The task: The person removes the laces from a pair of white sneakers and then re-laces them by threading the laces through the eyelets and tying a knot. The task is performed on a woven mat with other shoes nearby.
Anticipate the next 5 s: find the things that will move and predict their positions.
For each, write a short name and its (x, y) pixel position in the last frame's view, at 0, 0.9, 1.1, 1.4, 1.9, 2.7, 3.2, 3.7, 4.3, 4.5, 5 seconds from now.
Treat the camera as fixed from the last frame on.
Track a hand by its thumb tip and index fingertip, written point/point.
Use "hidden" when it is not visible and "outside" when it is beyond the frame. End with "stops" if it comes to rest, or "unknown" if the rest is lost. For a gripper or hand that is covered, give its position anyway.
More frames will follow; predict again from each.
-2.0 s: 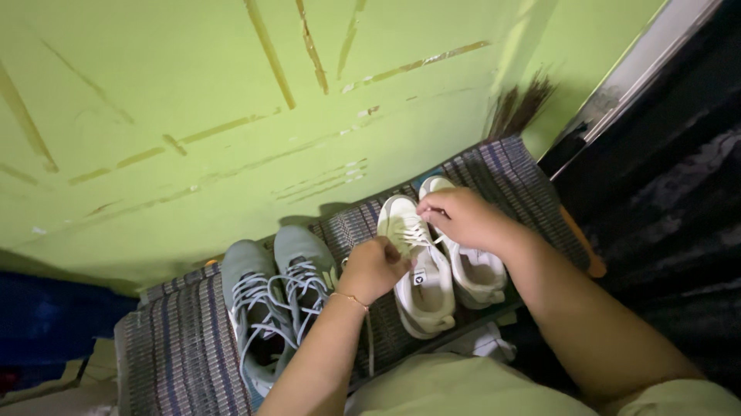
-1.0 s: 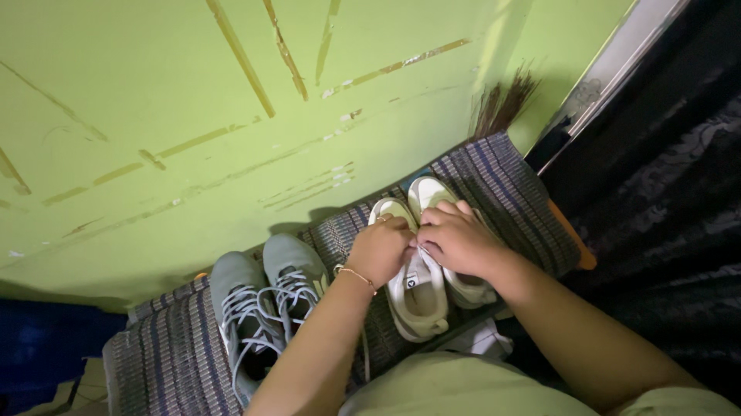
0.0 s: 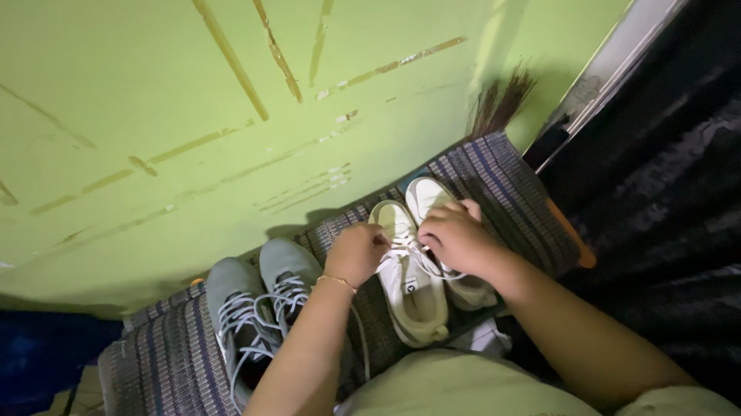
white shoelace: (403, 248) (400, 244) (392, 249) (394, 247) (393, 252) (394, 250) (389, 251) (394, 255) (399, 253) (390, 258) (383, 254)
left hand: (387, 247)/(386, 243) (392, 266)/(383, 262) (385, 267)/(382, 263) (381, 268)/(381, 263) (380, 269)/(379, 263) (385, 266)/(383, 267) (314, 229)/(315, 231) (341, 267)/(342, 267) (357, 271)/(357, 271) (363, 293)/(365, 297) (369, 287)/(368, 288)
right hand: (424, 246)/(427, 242) (409, 225)/(404, 225) (404, 247)/(394, 248) (400, 259)/(399, 256) (396, 267)/(396, 262) (398, 268)/(399, 261) (423, 271)/(413, 210) (432, 254)/(425, 244) (428, 258)/(443, 258) (404, 250)/(408, 248) (368, 219)/(365, 225)

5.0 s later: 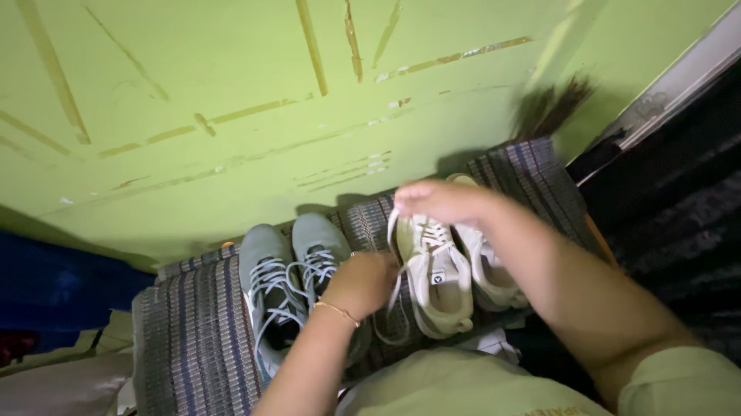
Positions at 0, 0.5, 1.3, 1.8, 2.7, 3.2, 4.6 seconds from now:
white shoelace: (408, 243) (424, 219) (440, 238) (447, 232) stops
left hand: (390, 273)/(388, 273) (411, 139)/(437, 149) (436, 223)/(438, 224) (447, 248)/(448, 245) (449, 248)/(444, 244) stops
right hand: (398, 206)/(393, 212) (416, 83)/(421, 124) (456, 226)/(456, 215) (464, 248)/(459, 246) (462, 251)/(463, 248) (469, 250)/(464, 246) (470, 253)/(462, 247)

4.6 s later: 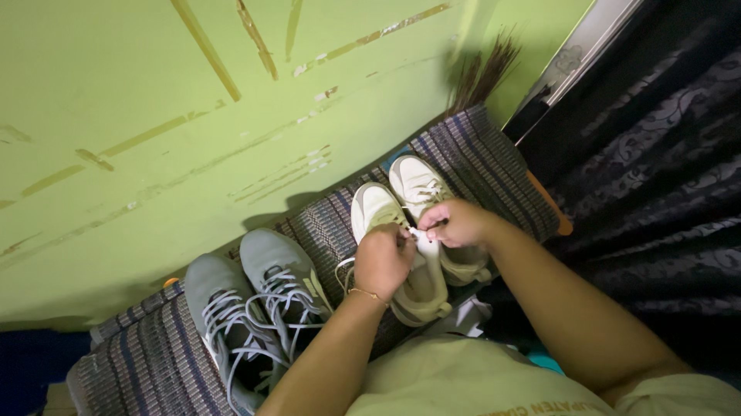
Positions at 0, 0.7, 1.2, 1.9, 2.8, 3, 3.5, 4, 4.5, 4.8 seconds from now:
white shoelace: (401, 224) (395, 222) (399, 224) (406, 230) (439, 212) (411, 232) (413, 250) (418, 245) (386, 235) (382, 237)
white sneaker: (406, 255) (404, 254) (407, 253) (402, 255) (402, 260) (405, 271) (405, 271) (405, 271) (394, 257) (392, 255)
left hand: (411, 241)/(404, 239) (411, 243)/(404, 240) (406, 242)/(402, 233) (405, 277)/(385, 231) (400, 267)/(376, 246) (369, 233)/(367, 233) (347, 188)/(362, 184) (357, 187)/(364, 175) (396, 268)/(378, 266) (384, 268)/(374, 265)
right hand: (429, 237)/(420, 233) (423, 241)/(415, 235) (421, 236)/(416, 234) (445, 197)/(442, 206) (562, 71)/(568, 72) (492, 124)/(475, 107) (458, 156)/(442, 156) (463, 146)/(449, 135) (399, 242)/(396, 244) (397, 256)/(395, 259)

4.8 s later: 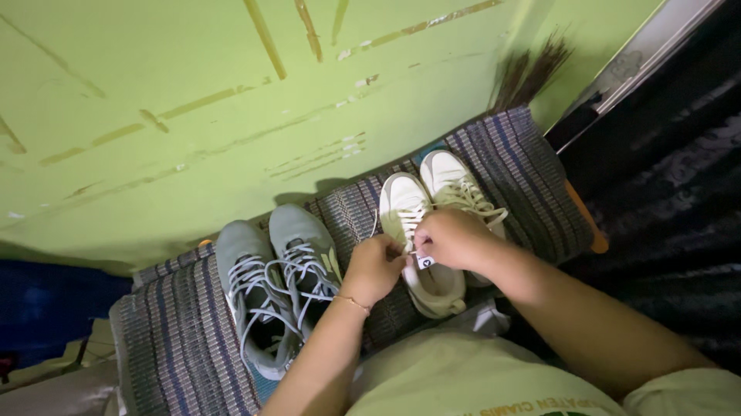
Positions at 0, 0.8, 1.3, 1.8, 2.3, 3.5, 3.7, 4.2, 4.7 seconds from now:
white shoelace: (411, 229) (413, 245) (369, 247) (418, 242) (413, 234) (418, 221) (428, 227) (432, 236) (433, 224)
white sneaker: (419, 247) (420, 247) (421, 251) (426, 251) (422, 251) (434, 265) (434, 265) (425, 254) (429, 255)
left hand: (410, 260)/(399, 255) (383, 251)/(381, 249) (231, 227)/(229, 226) (402, 266)/(399, 262) (410, 257)/(404, 260) (393, 137)/(416, 159) (429, 138)/(438, 159) (429, 239)/(432, 234) (442, 253)/(443, 248)
right hand: (424, 248)/(422, 252) (431, 222)/(406, 232) (402, 244)/(400, 239) (421, 233)/(414, 228) (426, 253)/(425, 252) (414, 125)/(413, 148) (464, 114)/(450, 131) (448, 253)/(452, 247) (452, 249)/(446, 249)

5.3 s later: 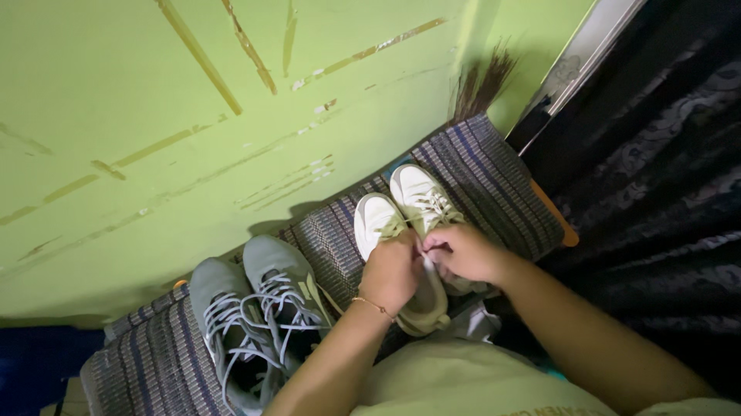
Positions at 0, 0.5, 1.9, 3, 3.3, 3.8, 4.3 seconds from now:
left hand: (420, 260)/(416, 249) (383, 261)/(371, 234) (384, 247)/(380, 227) (353, 248)/(348, 245) (374, 232)/(375, 227) (393, 223)/(396, 204) (387, 221)/(370, 188)
right hand: (432, 255)/(426, 255) (440, 227)/(440, 227) (456, 195)/(446, 193) (434, 211)/(429, 205) (416, 216)/(413, 206) (389, 213)/(378, 188) (384, 209)/(387, 194)

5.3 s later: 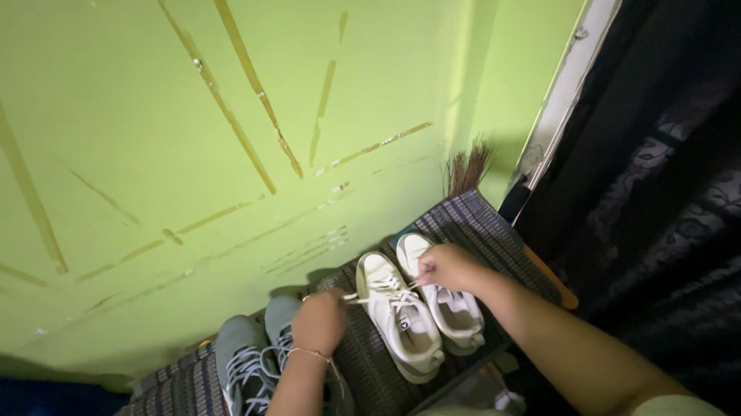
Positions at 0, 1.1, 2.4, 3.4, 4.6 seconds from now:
white shoelace: (397, 296) (395, 295) (403, 301) (396, 303) (401, 311)
left hand: (343, 301)/(344, 299) (372, 282)/(383, 289) (400, 301)/(389, 294) (376, 317)/(370, 315) (402, 273)/(396, 285)
right hand: (418, 283)/(421, 279) (411, 277)/(407, 280) (396, 290)/(396, 286) (413, 282)/(416, 287) (411, 235)/(410, 231)

